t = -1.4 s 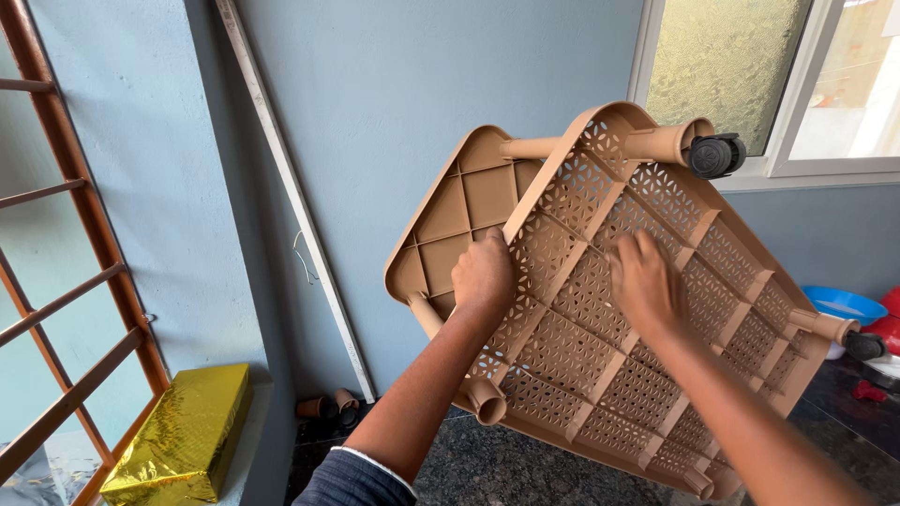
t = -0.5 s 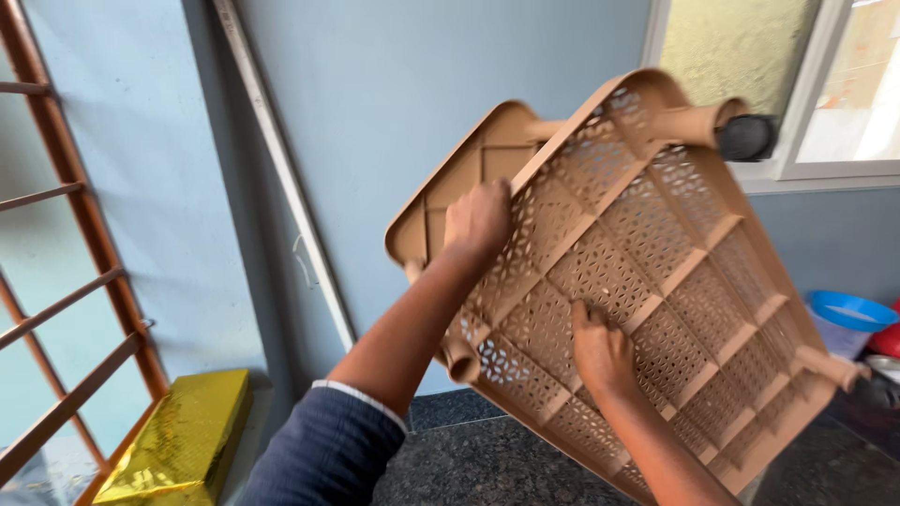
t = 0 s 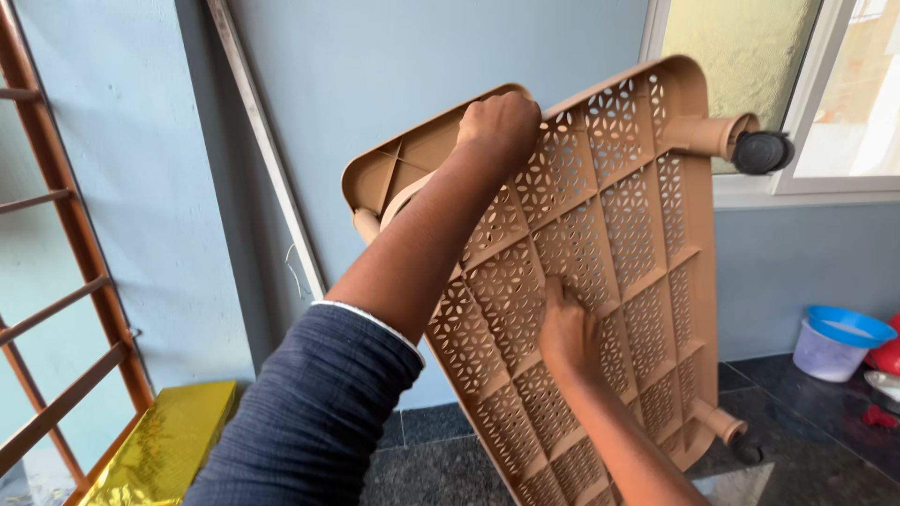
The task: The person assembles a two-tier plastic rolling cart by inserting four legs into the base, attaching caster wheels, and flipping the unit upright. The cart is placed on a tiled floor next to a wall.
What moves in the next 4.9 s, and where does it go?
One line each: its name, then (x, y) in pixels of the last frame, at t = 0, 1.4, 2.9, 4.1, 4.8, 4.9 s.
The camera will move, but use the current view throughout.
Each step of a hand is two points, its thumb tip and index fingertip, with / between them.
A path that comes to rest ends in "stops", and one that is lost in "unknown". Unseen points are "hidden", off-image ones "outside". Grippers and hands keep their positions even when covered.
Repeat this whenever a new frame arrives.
tan two-tier plastic cart: (562, 281) (615, 283) (624, 293) (549, 293) (520, 297) (524, 294)
left hand: (519, 130)/(520, 129) (566, 146)/(568, 127) (616, 117)/(609, 112) (439, 142)/(431, 107) (382, 202)/(347, 181) (398, 209)/(348, 176)
right hand: (558, 294)/(552, 288) (673, 152)/(658, 95) (696, 163)/(708, 91) (471, 123)/(465, 123) (362, 154)/(375, 163) (373, 141)/(387, 149)

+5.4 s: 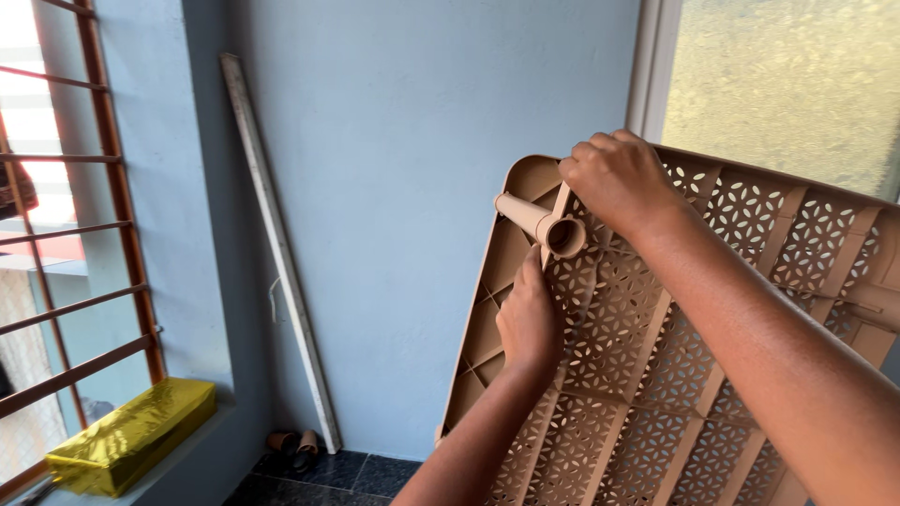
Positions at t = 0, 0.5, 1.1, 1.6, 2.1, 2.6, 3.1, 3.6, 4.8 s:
tan two-tier plastic cart: (654, 351) (668, 353) (729, 370) (702, 360) (659, 372) (630, 399) (608, 458) (599, 499) outside
left hand: (537, 294)/(527, 245) (546, 290)/(541, 245) (554, 300)/(550, 295) (568, 343)/(554, 327) (571, 330)/(554, 318) (560, 334)/(558, 317) (586, 382)/(582, 365) (623, 416)/(622, 409) (632, 483)/(637, 475)
right hand: (588, 165)/(585, 173) (592, 212)/(580, 207) (559, 270)/(540, 258) (581, 272)/(589, 272) (600, 261)/(600, 271) (633, 278)/(620, 281) (667, 349)/(651, 342) (700, 426)/(697, 399) (707, 503)/(710, 481)

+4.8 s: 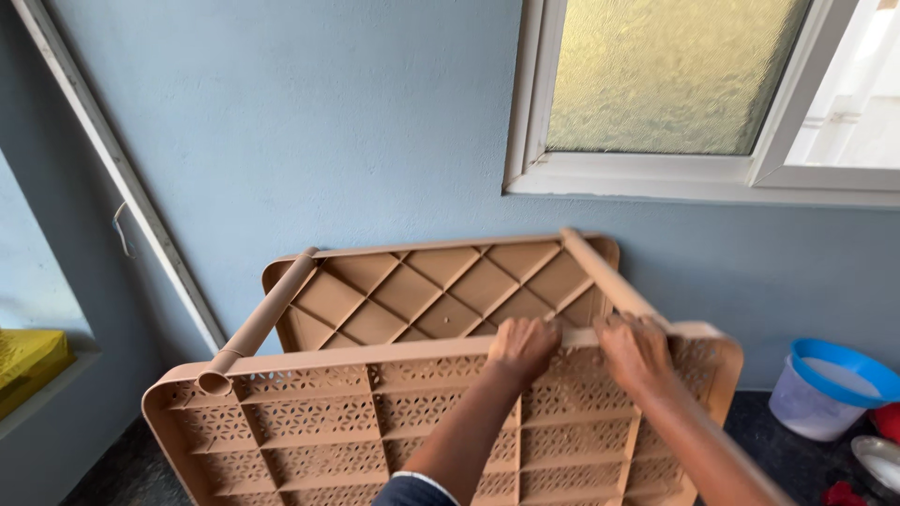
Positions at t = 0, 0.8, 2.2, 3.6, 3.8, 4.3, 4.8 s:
tan two-tier plastic cart: (443, 382) (429, 383) (480, 347) stops
left hand: (540, 345)/(546, 338) (578, 376)/(557, 336) (450, 281)/(433, 248) (361, 294)/(339, 258) (347, 296)/(323, 260) (327, 307)/(300, 270) (324, 309)/(297, 272)
right hand: (601, 353)/(605, 335) (595, 382)/(588, 344) (461, 274)/(473, 238) (374, 288)/(390, 250) (358, 297)/(376, 257) (329, 311)/(350, 268) (333, 316)/(349, 275)

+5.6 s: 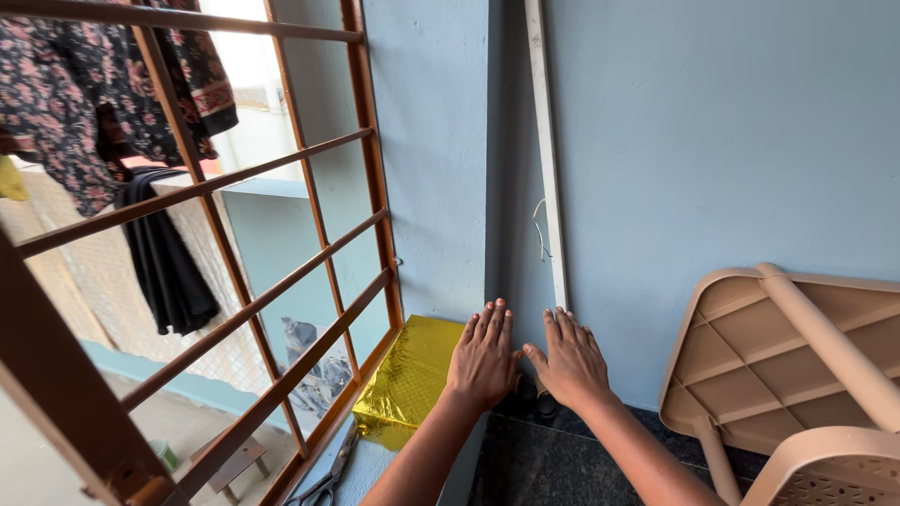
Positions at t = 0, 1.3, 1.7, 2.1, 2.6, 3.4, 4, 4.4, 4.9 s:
black caster wheel with tan sleeve: (543, 405) (543, 405) (543, 405) (543, 405) (530, 482) (534, 492) (552, 469) (568, 415) (588, 369)
left hand: (519, 350)/(504, 309) (523, 467)/(509, 429) outside/(514, 493) outside/(515, 505) outside/(510, 505) outside/(515, 489) (549, 478)/(541, 469) (572, 417)/(553, 415) (597, 368)/(575, 369)
right hand: (527, 344)/(550, 310) (546, 476)/(549, 437) outside/(549, 493) outside/(550, 487) outside/(549, 490) outside/(557, 492) (556, 495)/(576, 462) (566, 443)/(589, 408) (585, 393)/(609, 359)

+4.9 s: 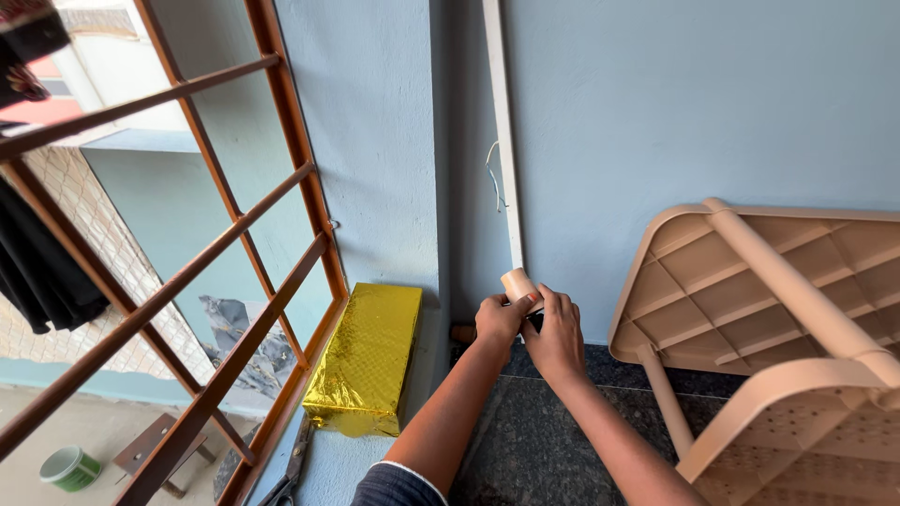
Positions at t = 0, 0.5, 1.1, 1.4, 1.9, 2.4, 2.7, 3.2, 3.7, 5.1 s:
black caster wheel with tan sleeve: (523, 295) (541, 259) (570, 240) (570, 244) (576, 242) (596, 260) (608, 271) (623, 271) (634, 274) (642, 272)
left hand: (532, 294)/(511, 298) (545, 262)/(526, 268) (574, 248)/(559, 257) (577, 254)/(564, 263) (576, 253)/(571, 264) (582, 265)/(575, 268) (559, 269)/(564, 254) (571, 274)/(581, 233) (579, 287)/(606, 235) (600, 289)/(624, 240)
right hand: (522, 321)/(544, 283) (533, 283)/(562, 253) (559, 272)/(589, 242) (559, 275)/(590, 246) (565, 273)/(592, 246) (572, 279)/(590, 270) (581, 287)/(598, 286) (594, 284)/(615, 280) (596, 285)/(616, 296) (611, 279)/(629, 287)

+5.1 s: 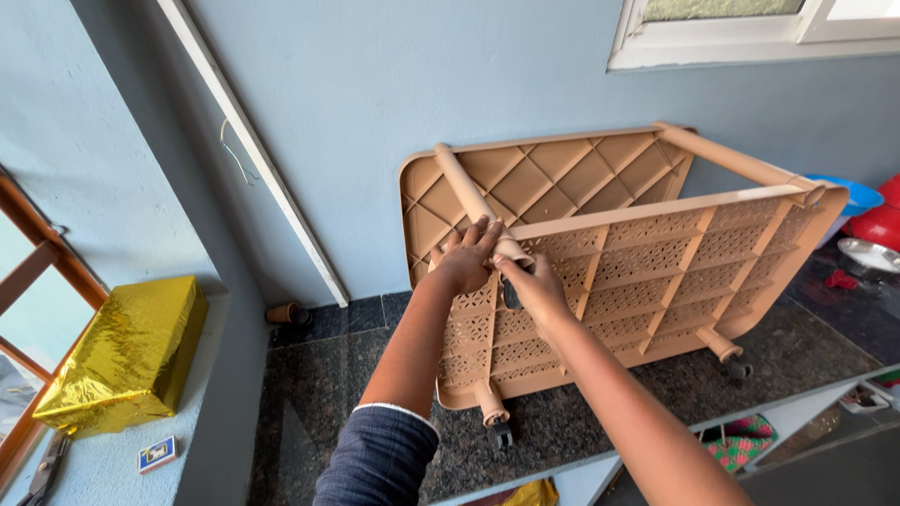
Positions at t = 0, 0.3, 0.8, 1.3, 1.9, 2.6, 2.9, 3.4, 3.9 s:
left hand: (490, 271)/(501, 221) (484, 273)/(504, 220) (482, 274)/(504, 219) (479, 282)/(504, 219) (477, 287)/(503, 220) (478, 294)/(507, 221) stops
right hand: (497, 261)/(515, 264) (494, 264)/(523, 242) (499, 258)/(525, 254) (505, 255)/(518, 263) (489, 269)/(519, 252) stops

